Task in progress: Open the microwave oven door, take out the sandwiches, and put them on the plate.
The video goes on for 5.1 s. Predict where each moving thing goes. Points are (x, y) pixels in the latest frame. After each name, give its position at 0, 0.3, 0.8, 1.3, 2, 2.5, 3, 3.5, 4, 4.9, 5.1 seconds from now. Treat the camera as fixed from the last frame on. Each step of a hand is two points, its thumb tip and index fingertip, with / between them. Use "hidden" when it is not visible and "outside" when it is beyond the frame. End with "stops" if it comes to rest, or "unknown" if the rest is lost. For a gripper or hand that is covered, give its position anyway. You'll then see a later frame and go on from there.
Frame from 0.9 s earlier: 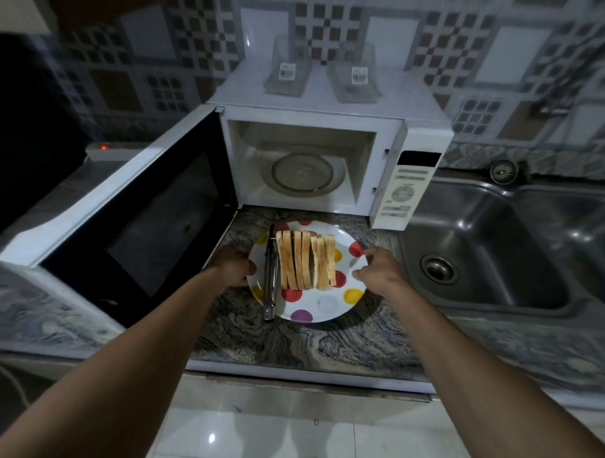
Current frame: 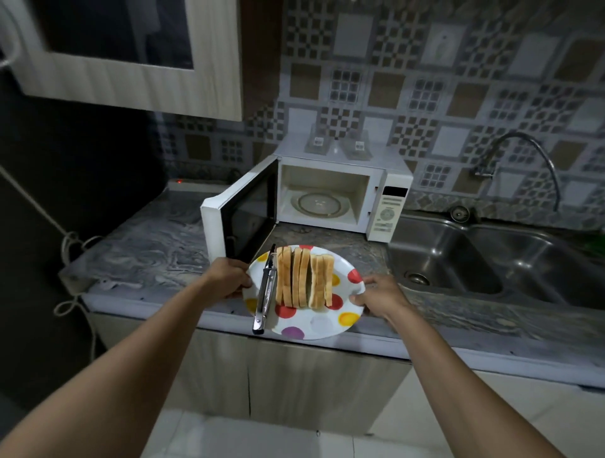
polka-dot plate with sandwiches and tongs: (304, 292) (258, 321) (131, 317) (106, 278) (169, 245) (185, 249) (184, 245) (180, 235) stops
white microwave door with dark window: (246, 213) (246, 213) (246, 213) (246, 213) (246, 213) (246, 213) (246, 213) (246, 213) (240, 225) (307, 211) (314, 208)
left hand: (247, 286)/(254, 278) (182, 330)/(194, 320) (18, 336)/(36, 316) (17, 272)/(30, 253) (123, 232)/(124, 224) (147, 232)/(146, 225) (143, 229)/(144, 226) (170, 182)/(175, 184) (239, 173)/(252, 170) (304, 183)/(304, 170) (318, 179)/(309, 173)
right hand: (350, 301)/(355, 289) (313, 331)/(310, 308) (172, 324)/(178, 286) (129, 277)/(141, 250) (186, 241)/(192, 232) (200, 240)/(203, 239) (199, 234)/(205, 233) (179, 200)/(189, 183) (218, 201)/(239, 174) (328, 202)/(332, 199) (353, 194)/(351, 165)

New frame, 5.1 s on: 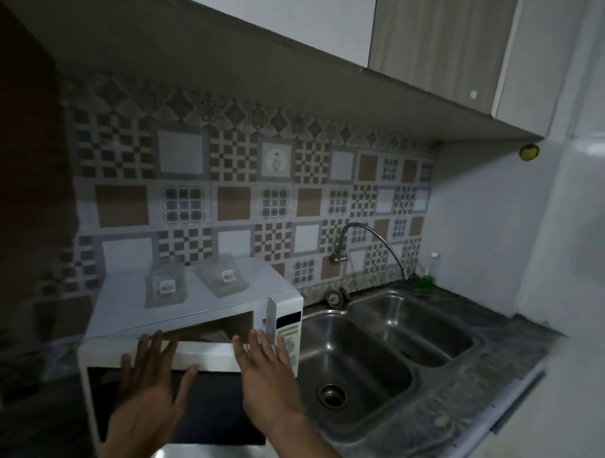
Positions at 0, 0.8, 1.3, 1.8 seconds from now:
white microwave door with dark window: (194, 401) (201, 370) (194, 368) (195, 368)
left hand: (194, 363)/(171, 347) (211, 324)/(183, 306) (211, 318)/(183, 315) (209, 315)/(185, 307)
right hand: (257, 366)/(241, 325) (268, 331)/(253, 291) (252, 307)/(254, 297) (257, 306)/(256, 305)

